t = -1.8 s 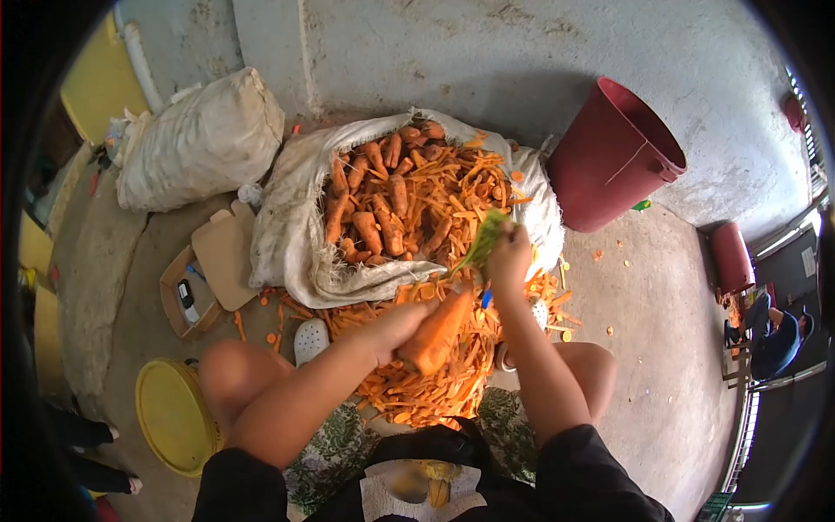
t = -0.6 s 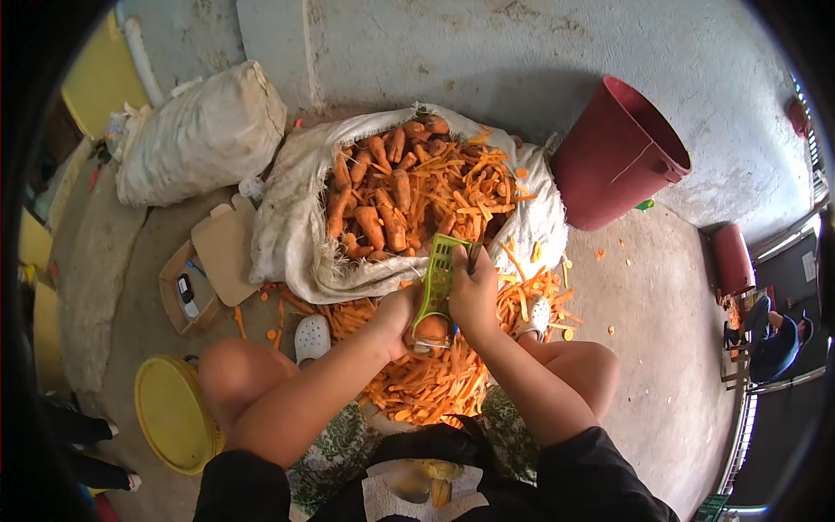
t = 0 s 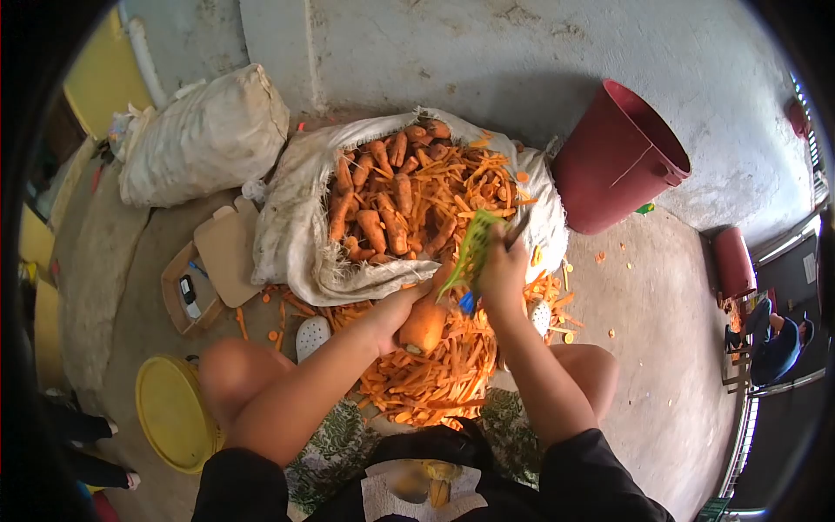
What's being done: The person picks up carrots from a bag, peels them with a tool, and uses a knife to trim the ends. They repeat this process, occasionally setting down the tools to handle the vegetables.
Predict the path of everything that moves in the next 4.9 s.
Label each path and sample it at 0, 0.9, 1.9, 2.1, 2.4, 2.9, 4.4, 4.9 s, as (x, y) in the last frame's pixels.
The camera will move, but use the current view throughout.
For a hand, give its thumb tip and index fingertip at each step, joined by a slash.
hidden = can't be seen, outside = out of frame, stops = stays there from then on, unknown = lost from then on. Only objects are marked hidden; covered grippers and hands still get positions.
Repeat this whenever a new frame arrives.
tapered orange carrot: (427, 320) (428, 323) (451, 343) (423, 317) (428, 330) (422, 323) (440, 314) (424, 269)
green plastic peeler: (470, 253) (442, 282) (516, 236) (481, 247) (436, 286) (450, 269) (407, 281) (445, 306)
blue-handled knife: (496, 261) (479, 258) (516, 275) (502, 264) (492, 272) (472, 286) (471, 342) (465, 277)
left hand: (431, 279)/(446, 296) (425, 277)/(447, 289) (451, 311)/(465, 330) (419, 285)/(438, 299) (421, 284)/(442, 290) (425, 283)/(444, 295) (453, 332)/(454, 307) (410, 283)/(406, 251)
right hand: (495, 224)/(485, 235) (464, 245)/(456, 257) (545, 218)/(535, 227) (505, 222)/(496, 234) (453, 254)/(456, 269) (471, 236)/(467, 251) (421, 296)/(418, 289) (441, 255)/(434, 247)

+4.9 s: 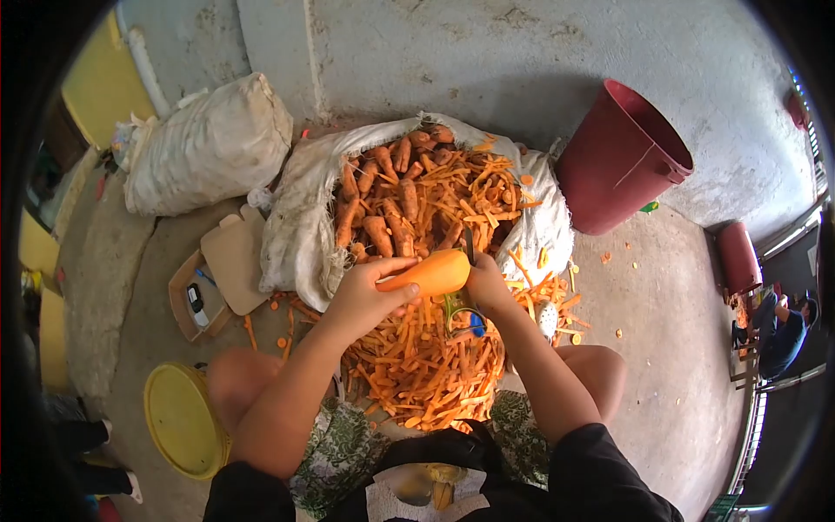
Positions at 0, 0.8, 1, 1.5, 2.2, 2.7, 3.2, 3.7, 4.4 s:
tapered orange carrot: (433, 274) (419, 270) (423, 269) (424, 288) (425, 290) (442, 300) (427, 331) (470, 294) hidden
green plastic peeler: (454, 311) (445, 324) (443, 324) (446, 331) (448, 329) (466, 271) (453, 334) (488, 319) (459, 301)
blue-handled knife: (474, 281) (442, 284) (443, 283) (441, 294) (443, 287) (479, 294) (496, 323) (507, 343) (467, 316)
left hand: (420, 289)/(415, 257) (417, 296)/(408, 270) (419, 295)/(408, 268) (422, 312)/(422, 269) (420, 310)/(421, 281) (436, 312)/(435, 280) (409, 334)/(407, 302) (409, 327)/(401, 309) (404, 325)/(401, 315)
right hand: (449, 260)/(442, 252) (445, 292)/(460, 285) (447, 290)/(459, 287) (445, 303)/(451, 285) (435, 291)/(443, 280) (472, 249)/(464, 257) (439, 316)/(437, 316) (488, 306)/(483, 303) (462, 282)/(453, 288)

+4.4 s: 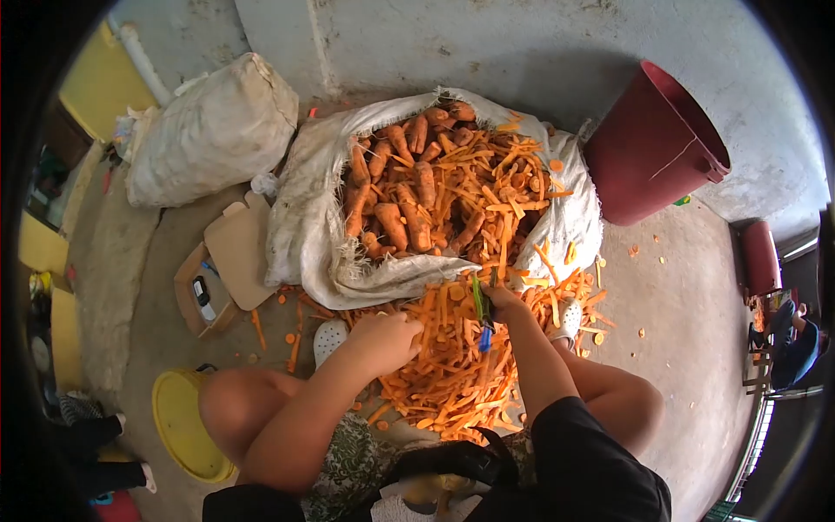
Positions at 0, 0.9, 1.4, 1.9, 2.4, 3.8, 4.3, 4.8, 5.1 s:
tapered orange carrot: hidden (423, 325) (430, 327) (490, 313) (702, 99) hidden hidden hidden hidden
green plastic peeler: (480, 303) (493, 359) (465, 385) (506, 349) (702, 141) (455, 320) (461, 327) (519, 288) (528, 296)
blue-handled knife: (488, 320) (514, 337) (474, 366) (516, 385) (707, 170) (505, 307) (487, 306) (542, 243) (538, 249)
left hand: (417, 348)/(414, 332) (445, 349)/(436, 296) (446, 321)/(422, 282) (400, 310)/(383, 279) (411, 315)/(408, 309) (446, 330)/(439, 316) (454, 334)/(453, 332) (369, 264)/(377, 262) (370, 263)/(370, 255)
right hand: (483, 282)/(474, 287) (482, 327)/(479, 324) (458, 349)/(438, 352) (505, 321)/(496, 330) (726, 120)/(708, 116) (496, 277)/(492, 281) (464, 294)/(471, 312) (524, 252)/(527, 260) (530, 264)/(540, 269)

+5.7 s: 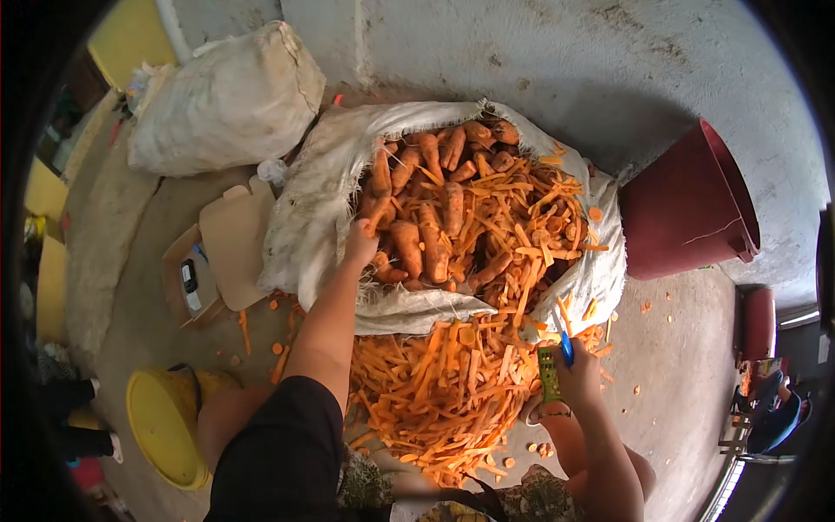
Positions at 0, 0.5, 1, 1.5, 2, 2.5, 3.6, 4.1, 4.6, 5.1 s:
large long carrot: (374, 214) (384, 218) (385, 156) (522, 384) (485, 456) (486, 444) (488, 423) (484, 440) (485, 423) (477, 444)
green plastic peeler: (549, 376) (551, 380) (563, 385) (598, 363) (529, 413) (515, 426) (548, 393) (530, 374) (616, 347) (515, 415)
blue-handled knife: (565, 339) (564, 345) (580, 344) (666, 318) (611, 363) (597, 369) (633, 351) (590, 343) (679, 332) (596, 359)
left hand: (374, 235)/(366, 222) (378, 246)/(363, 228) (380, 171)/(373, 161) (544, 398)/(561, 389) (506, 425)/(533, 433) (493, 406)/(522, 414) (493, 405)/(515, 417) (503, 411)/(520, 426) (508, 456)/(494, 419) (505, 412)/(518, 422)
right hand: (557, 351)/(564, 350) (558, 357)/(566, 358) (573, 357)/(580, 358) (634, 326)/(623, 330) (570, 378)/(553, 383) (556, 386)/(548, 391) (590, 358)/(574, 371) (572, 346)/(565, 356) (664, 320)/(648, 333) (553, 375)/(543, 387)

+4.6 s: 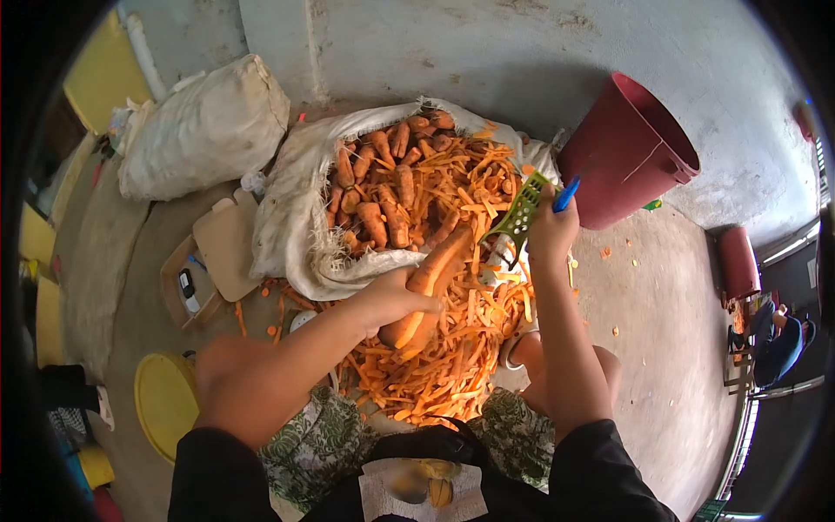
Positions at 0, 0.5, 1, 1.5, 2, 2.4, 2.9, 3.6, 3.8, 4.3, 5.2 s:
large long carrot: (428, 290) (426, 310) (439, 311) (427, 288) (447, 310) (431, 286) (425, 276) (429, 311) (455, 321) (427, 291) (429, 322)
green plastic peeler: (518, 215) (440, 262) (472, 240) (465, 244) (490, 231) (508, 224) (492, 229) (450, 261) (519, 224) (514, 215) (490, 225)
blue-handled knife: (568, 193) (486, 207) (515, 213) (527, 196) (531, 208) (565, 198) (552, 193) (489, 226) (557, 207) (565, 189) (536, 201)
left hand: (444, 299)/(435, 288) (433, 263)/(450, 278) (444, 279)/(459, 298) (437, 254)/(451, 272) (444, 279)/(465, 305) (442, 259)/(452, 279) (425, 244)/(444, 263) (435, 267)/(454, 287) (448, 294)/(455, 319) (446, 296)/(440, 288) (450, 313)/(446, 305)
right hand: (548, 185)/(542, 201) (456, 222)/(456, 238) (496, 215)/(497, 220) (490, 209)/(481, 221) (512, 208)/(511, 220) (537, 198)/(527, 207) (517, 197)/(513, 214) (475, 226)/(480, 240) (544, 205)/(542, 218) (536, 187)/(530, 202) (515, 198)/(515, 208)

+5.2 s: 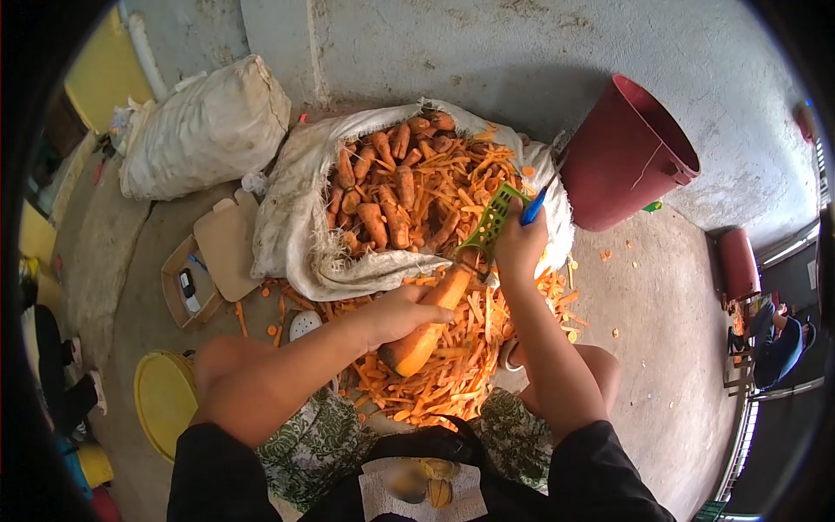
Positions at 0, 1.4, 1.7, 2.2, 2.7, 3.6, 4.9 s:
large long carrot: (429, 322) (428, 306) (445, 324) (430, 301) (424, 290) (441, 324) (419, 303)
green plastic peeler: (491, 226) (446, 274) (489, 230) (525, 215) (464, 248) (484, 236) (465, 247)
blue-handled knife: (536, 202) (503, 222) (530, 209) (578, 195) (522, 203) (531, 212) (518, 200)
left hand: (450, 313)/(446, 305) (429, 256)/(453, 266) (446, 290)/(462, 311) (457, 307)/(454, 282) (422, 258)/(439, 270) (455, 277)/(469, 303) (425, 258)/(443, 276)
right hand: (515, 199)/(515, 209) (466, 233)/(468, 243) (513, 205)/(512, 217) (556, 189)/(549, 205) (485, 211)/(482, 226) (512, 209)/(511, 220) (486, 212)/(481, 228)

